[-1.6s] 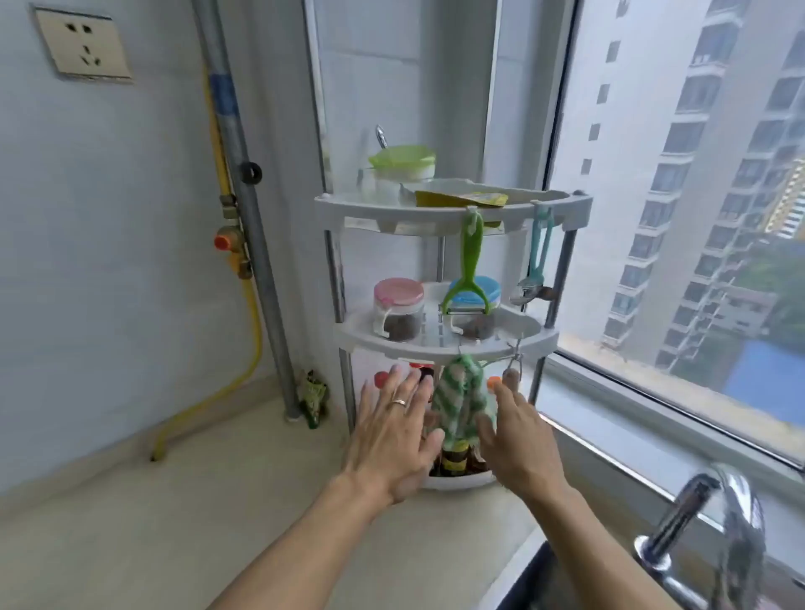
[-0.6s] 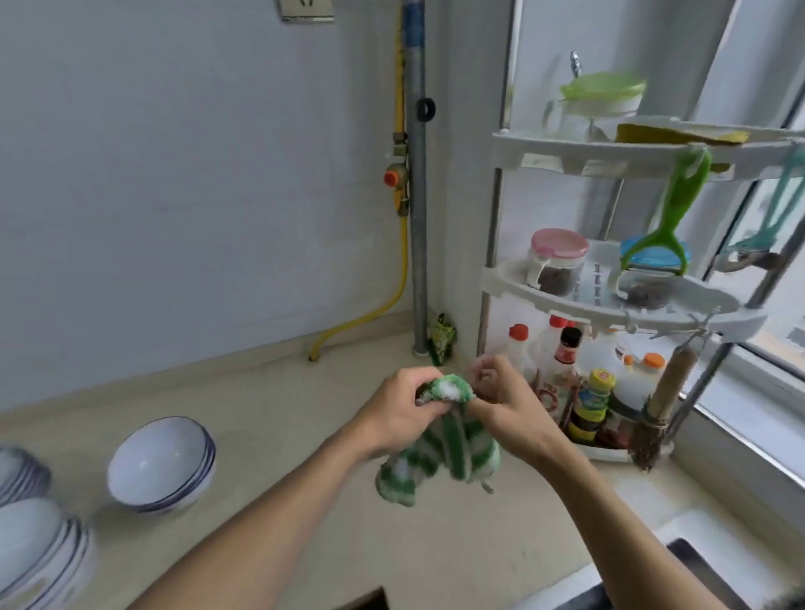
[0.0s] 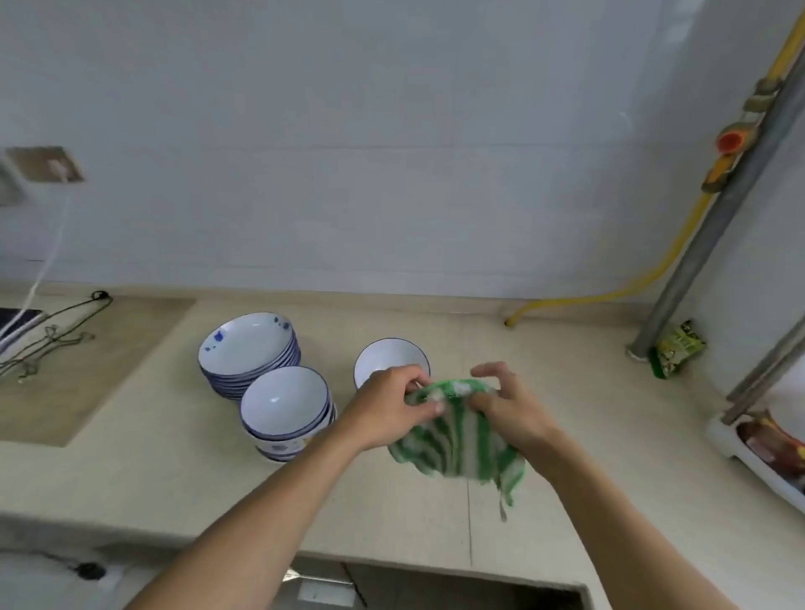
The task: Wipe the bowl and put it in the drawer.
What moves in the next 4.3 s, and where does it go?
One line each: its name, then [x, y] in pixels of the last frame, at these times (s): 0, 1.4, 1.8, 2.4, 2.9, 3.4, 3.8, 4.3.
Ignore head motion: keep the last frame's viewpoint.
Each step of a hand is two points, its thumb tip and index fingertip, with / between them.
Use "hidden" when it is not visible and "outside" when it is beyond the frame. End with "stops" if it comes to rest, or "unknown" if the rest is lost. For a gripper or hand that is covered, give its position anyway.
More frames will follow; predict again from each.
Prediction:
green and white striped cloth: [459, 436] [332, 446] [380, 447] outside outside outside outside outside
white bowl with blue rim and red flowers: [284, 402] [302, 404] [367, 381] [641, 531] outside outside outside outside
left hand: [444, 404]/[435, 395] [245, 398]/[257, 390] [308, 365]/[311, 373] [623, 482]/[624, 502] outside outside outside outside
right hand: [468, 398]/[465, 379] [331, 400]/[335, 404] [388, 397]/[394, 399] [748, 583]/outside outside outside outside outside

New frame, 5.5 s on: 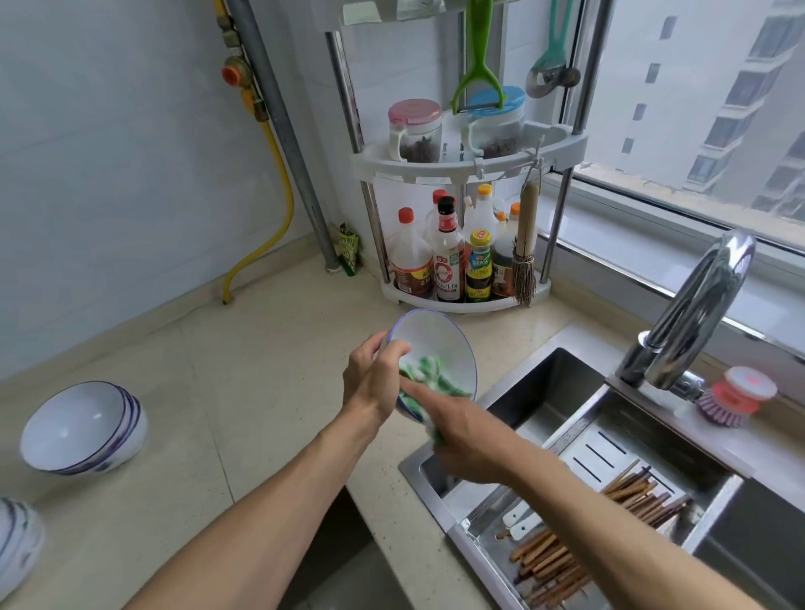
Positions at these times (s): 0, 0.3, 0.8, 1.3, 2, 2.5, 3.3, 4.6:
green and white striped cloth: [430, 384] [428, 399] [424, 398] [442, 368] [423, 378] [435, 365] [429, 373] [447, 355]
white bowl with blue rim and red flowers: [431, 362] [428, 366] [431, 362] [432, 366] [426, 358] [412, 365] [406, 361] [417, 371]
left hand: [408, 346]/[409, 355] [405, 351]/[404, 372] [409, 347]/[407, 342] [409, 355]/[409, 367] [398, 339]/[407, 341] [390, 345]/[390, 354] [390, 340]/[390, 347] [444, 385]/[434, 375]
right hand: [443, 428]/[389, 368] [429, 448]/[382, 393] [417, 429]/[386, 393] [455, 426]/[406, 376] [441, 417]/[394, 388] [460, 411]/[401, 375] [439, 414]/[409, 395] [443, 325]/[421, 309]

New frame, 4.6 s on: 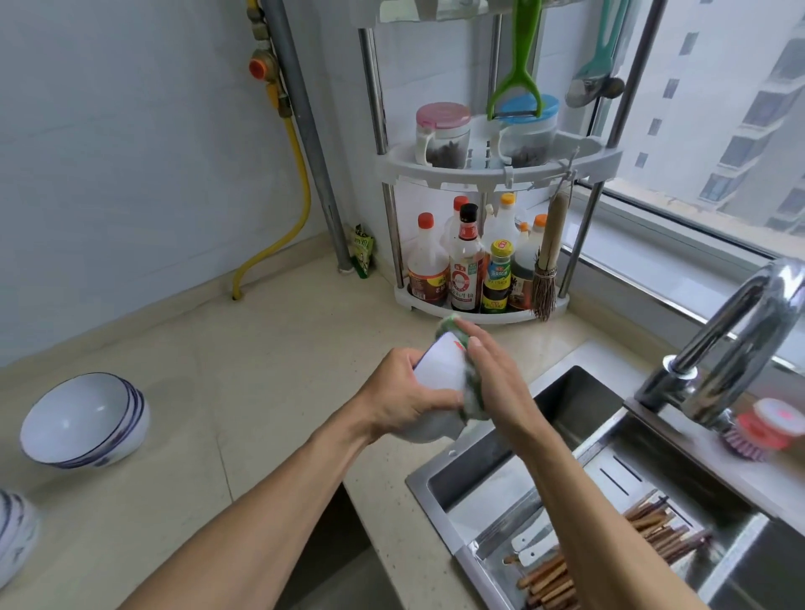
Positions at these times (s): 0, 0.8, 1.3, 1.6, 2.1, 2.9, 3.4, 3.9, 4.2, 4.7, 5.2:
green and white striped cloth: [468, 371] [457, 329] [498, 392] [510, 389] [510, 362] [479, 384] [509, 407] [477, 319] [480, 357] [447, 378] [449, 366]
white bowl with blue rim and red flowers: [436, 386] [438, 398] [464, 381] [469, 373] [467, 357] [456, 371] [468, 374] [447, 375] [433, 356] [413, 359] [412, 346]
left hand: [464, 402]/[454, 391] [467, 403]/[468, 374] [478, 413]/[481, 379] [479, 410]/[485, 374] [496, 370]/[482, 345] [479, 390]/[473, 369] [504, 387]/[491, 355] [478, 390]/[474, 361] [464, 351]/[443, 334] [444, 336]/[417, 333] [442, 323]/[414, 321]
right hand: [466, 340]/[442, 321] [456, 365]/[434, 339] [484, 343]/[470, 326] [491, 337]/[469, 330] [505, 331]/[490, 307] [486, 333]/[469, 311] [511, 333]/[497, 317] [474, 343]/[450, 321] [493, 316]/[476, 299] [455, 347]/[451, 314] [445, 355]/[437, 316]

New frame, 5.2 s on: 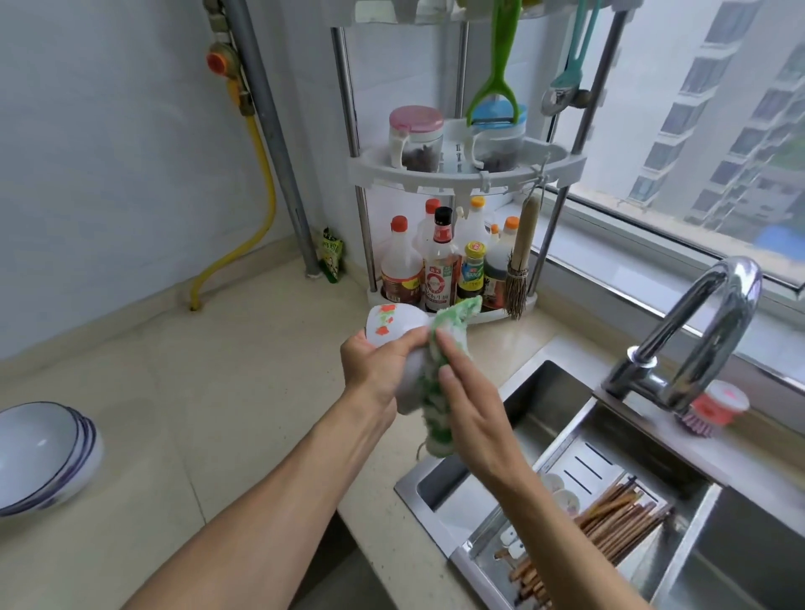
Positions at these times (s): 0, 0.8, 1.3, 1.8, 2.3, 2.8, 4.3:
green and white striped cloth: [445, 371] [433, 391] [387, 373] [303, 524] outside outside outside
white bowl with blue rim and red flowers: [402, 352] [413, 332] [348, 415] outside outside hidden outside
left hand: [432, 328]/[402, 327] [428, 315]/[402, 312] [392, 430]/[393, 397] [209, 561]/[214, 485] outside outside outside
right hand: [441, 361]/[430, 322] [445, 356]/[452, 336] [374, 346]/[359, 342] [222, 553]/[272, 480] outside outside outside

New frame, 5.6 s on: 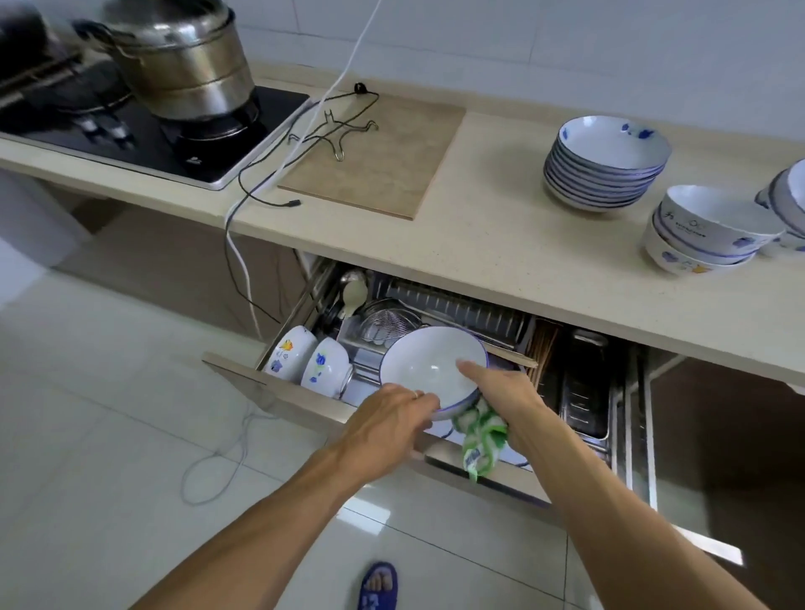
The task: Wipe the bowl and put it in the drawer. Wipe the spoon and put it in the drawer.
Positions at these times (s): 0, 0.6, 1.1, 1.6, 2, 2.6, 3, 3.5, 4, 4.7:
green and white striped cloth: [481, 435] [439, 384] [429, 383] [445, 392] [512, 384] outside outside outside outside outside
white bowl with blue rim and red flowers: [433, 371] [360, 355] [357, 370] [363, 370] [366, 360] hidden hidden hidden hidden hidden
left hand: [411, 422]/[419, 422] [365, 352]/[363, 350] [362, 368]/[358, 366] [364, 364]/[355, 362] [467, 361]/[465, 335] outside outside outside outside outside
right hand: [452, 369]/[463, 389] [432, 347]/[436, 348] [423, 349]/[427, 348] [442, 363]/[444, 357] [513, 363]/[530, 350] outside outside outside outside outside

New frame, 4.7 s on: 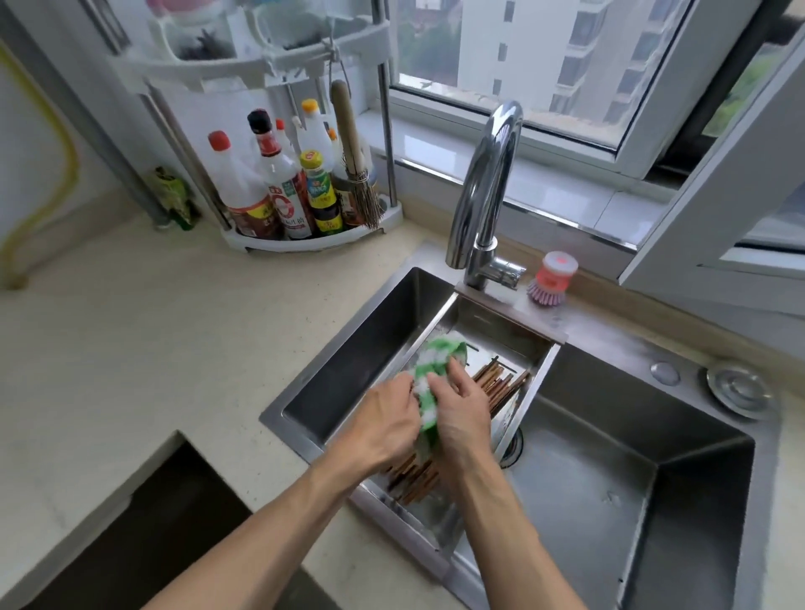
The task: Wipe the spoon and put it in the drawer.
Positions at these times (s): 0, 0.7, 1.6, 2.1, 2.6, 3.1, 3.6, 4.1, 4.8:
green and white striped cloth: [436, 375] [402, 365] [393, 362] [389, 353] [388, 376] [349, 398] [378, 385] [383, 399] [380, 405]
white ceramic soup spoons: hidden hidden [382, 354] [369, 378] [362, 381] [410, 382] [383, 349] [358, 368] [343, 366]
left hand: [416, 379]/[417, 407] [388, 367]/[381, 396] [363, 368]/[355, 402] [341, 389]/[341, 423] [347, 390]/[338, 424] [338, 407]/[317, 438] [351, 382]/[351, 423] [357, 362]/[361, 374] [335, 365]/[338, 361]
right hand: [421, 379]/[431, 350] [392, 355]/[403, 331] [375, 353]/[386, 351] [386, 353]/[377, 332] [369, 364]/[376, 357] [345, 419]/[341, 410] [372, 367]/[372, 370] [367, 397]/[364, 393] [367, 404]/[359, 402]

